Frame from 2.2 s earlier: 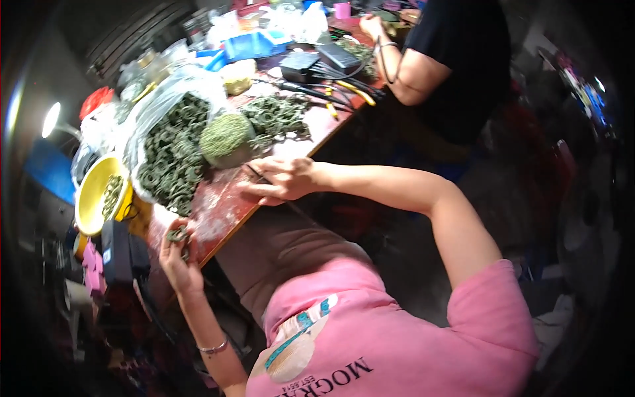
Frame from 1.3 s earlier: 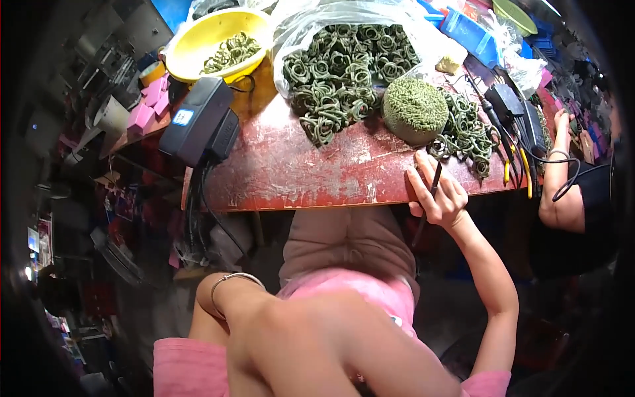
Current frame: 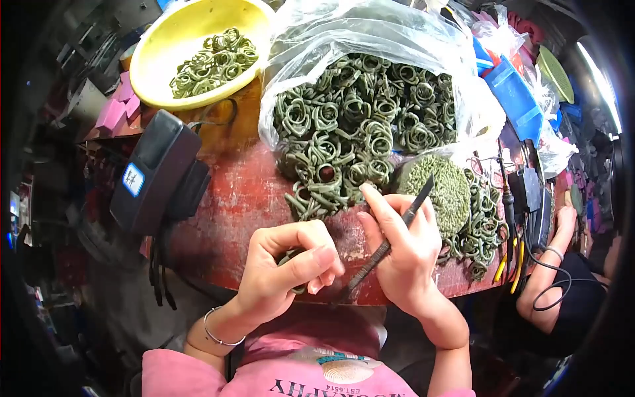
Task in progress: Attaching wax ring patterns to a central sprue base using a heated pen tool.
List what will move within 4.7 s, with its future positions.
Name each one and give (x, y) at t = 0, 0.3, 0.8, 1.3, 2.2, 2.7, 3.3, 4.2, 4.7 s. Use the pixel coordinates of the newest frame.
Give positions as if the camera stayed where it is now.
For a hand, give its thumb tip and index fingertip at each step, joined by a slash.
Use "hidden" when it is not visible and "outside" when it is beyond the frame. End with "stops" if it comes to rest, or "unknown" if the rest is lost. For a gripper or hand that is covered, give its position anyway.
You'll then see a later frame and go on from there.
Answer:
carving knife with wrapped handle: (385, 246) (393, 223) (436, 239) (436, 242) (442, 251) (501, 252) (511, 244) (449, 302) (452, 319)
corded heated wax pen: (507, 194) (507, 194) (507, 194) (507, 194) (507, 194) (505, 193) (503, 193) (447, 269) (447, 290)
green wax ring pattern: hidden hidden (383, 215) (387, 226) (349, 239) (339, 238) (352, 244) (385, 256) (390, 256)
bunch of green wax rings: (294, 266) (313, 236) (324, 237) (328, 237) (315, 233) (312, 225) (330, 231) (361, 244) (365, 245)
left hand: (329, 254)/(334, 272) (354, 233)/(358, 222) (357, 230)/(362, 201) (364, 234)/(375, 209) (363, 232)/(361, 224) (354, 231)/(359, 222) (367, 233)/(356, 220) (399, 249)/(390, 242) (402, 249)/(395, 240)
right hand: (373, 217)/(373, 184) (379, 211)/(378, 186) (408, 215)/(401, 206) (413, 215)/(405, 207) (419, 244)/(410, 224) (506, 236)/(485, 213) (501, 211)/(509, 197) (421, 283)/(453, 271) (414, 313)/(449, 293)

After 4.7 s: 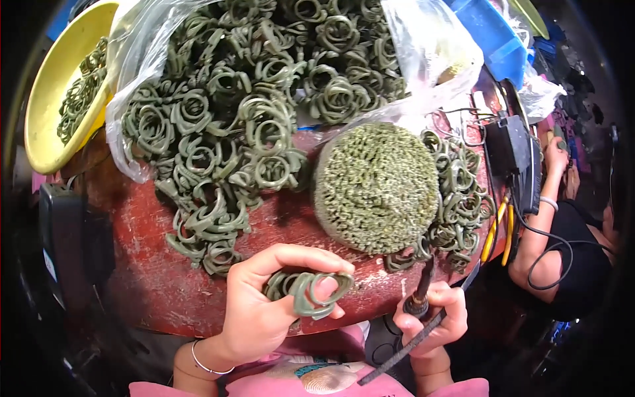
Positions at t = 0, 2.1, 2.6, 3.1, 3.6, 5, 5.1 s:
carving knife with wrapped handle: (429, 329) (415, 331) (417, 329) (418, 336) (402, 341) (447, 333) (442, 331)
corded heated wax pen: (419, 296) (393, 309) (395, 309) (421, 307) (407, 303) (452, 287) (447, 282)
green wax ring pattern: (320, 294) (319, 298) (320, 298) (333, 305) (342, 304) (358, 274) (354, 274)
bunch of green wax rings: (282, 285) (277, 287) (277, 286) (287, 294) (298, 305) (300, 290) (297, 289)
left hand: (335, 283)/(326, 265) (332, 292)/(330, 271) (335, 290)/(324, 274) (349, 300)/(336, 281) (359, 300)/(358, 281) (346, 269)/(358, 240) (344, 269)/(357, 242)
right hand: (381, 327)/(423, 296) (359, 341)/(395, 307) (360, 343)/(395, 307) (361, 339)/(387, 303) (346, 316)/(368, 297) (425, 305)/(448, 262) (414, 303)/(432, 274)

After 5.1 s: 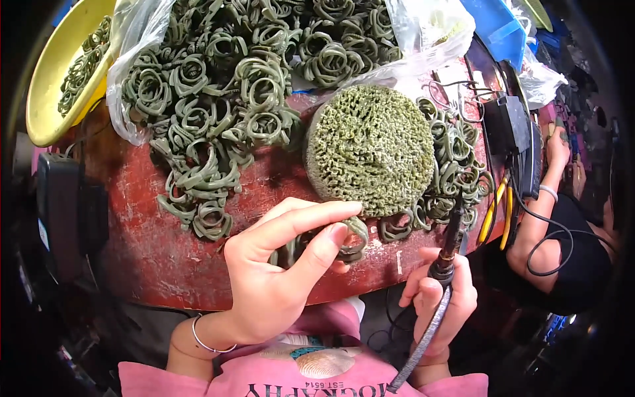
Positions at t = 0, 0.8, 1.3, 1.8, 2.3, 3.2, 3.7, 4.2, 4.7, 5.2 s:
carving knife with wrapped handle: (440, 312) (422, 295) (413, 309) (416, 308) stops
corded heated wax pen: (446, 258) (424, 246) (406, 277) (407, 273) stops
left hand: (338, 234)/(352, 205) (337, 226)/(349, 202) (331, 218)/(345, 210) (335, 221)/(346, 214) stops
right hand: (412, 279)/(430, 250) (387, 268)/(413, 253) (362, 307)/(392, 278) (363, 300)/(391, 278) stops

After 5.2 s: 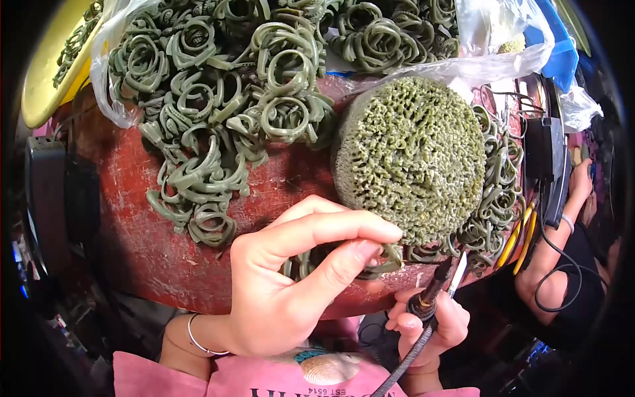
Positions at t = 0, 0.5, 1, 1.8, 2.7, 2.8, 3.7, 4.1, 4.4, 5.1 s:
right hand: (377, 319)/(404, 297) (387, 321)/(417, 283) (400, 312)/(406, 295) (404, 317)/(407, 295) (400, 318)/(407, 298) (390, 320)/(406, 298) (404, 317)/(406, 299) (398, 317)/(406, 295) (399, 316)/(407, 295) (397, 321)/(419, 282)

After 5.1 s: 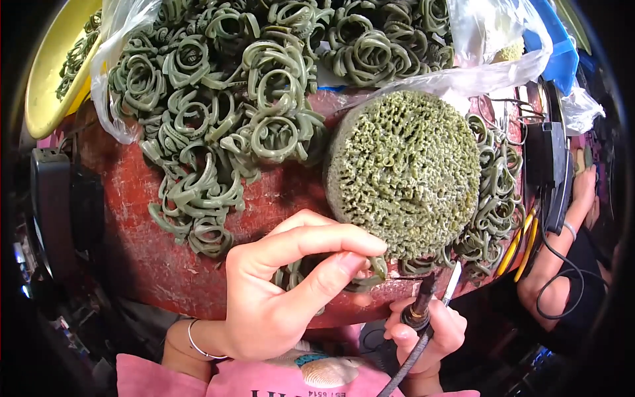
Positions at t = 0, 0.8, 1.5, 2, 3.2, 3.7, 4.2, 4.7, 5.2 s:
bunch of green wax rings: (292, 274) (292, 275) (301, 284) (294, 287) (296, 286) (299, 290) stops
right hand: (391, 331)/(415, 292) (393, 326)/(403, 303) (404, 328)/(407, 305) (397, 329)/(406, 306) (394, 328)/(404, 306) (394, 330)/(406, 308) (385, 328)/(407, 305) (395, 328)/(405, 307) (390, 322)/(399, 303)

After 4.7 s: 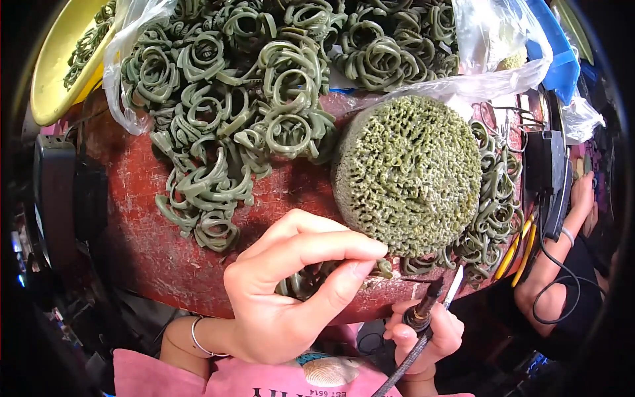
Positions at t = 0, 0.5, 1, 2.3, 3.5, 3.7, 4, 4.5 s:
carving knife with wrapped handle: (424, 339) (421, 343) (515, 284) outside (391, 370) (393, 368) (392, 362) (391, 369)
corded heated wax pen: (423, 309) (427, 309) (552, 214) (531, 170) stops
green wax ring pattern: (378, 269) (383, 269) (347, 285) (355, 352) (343, 333) (347, 332) (349, 331) (352, 316)
bunch of green wax rings: (302, 282) (305, 286) (283, 288) (270, 321) (267, 321) (267, 323) (269, 335) (275, 319)
left hand: (350, 262)/(362, 249) (351, 264)/(373, 246) (336, 272)/(350, 250) (331, 333)/(334, 330) (324, 317)/(337, 311) (320, 317)/(337, 309) (318, 317)/(335, 311) (321, 306)/(335, 296)
right hand: (394, 325)/(404, 307) (389, 320)/(398, 302) (529, 226)/(529, 222) (336, 358)/(378, 351) (328, 341)/(366, 318) (328, 340)/(366, 315) (328, 337)/(363, 309) (327, 329)/(335, 336)

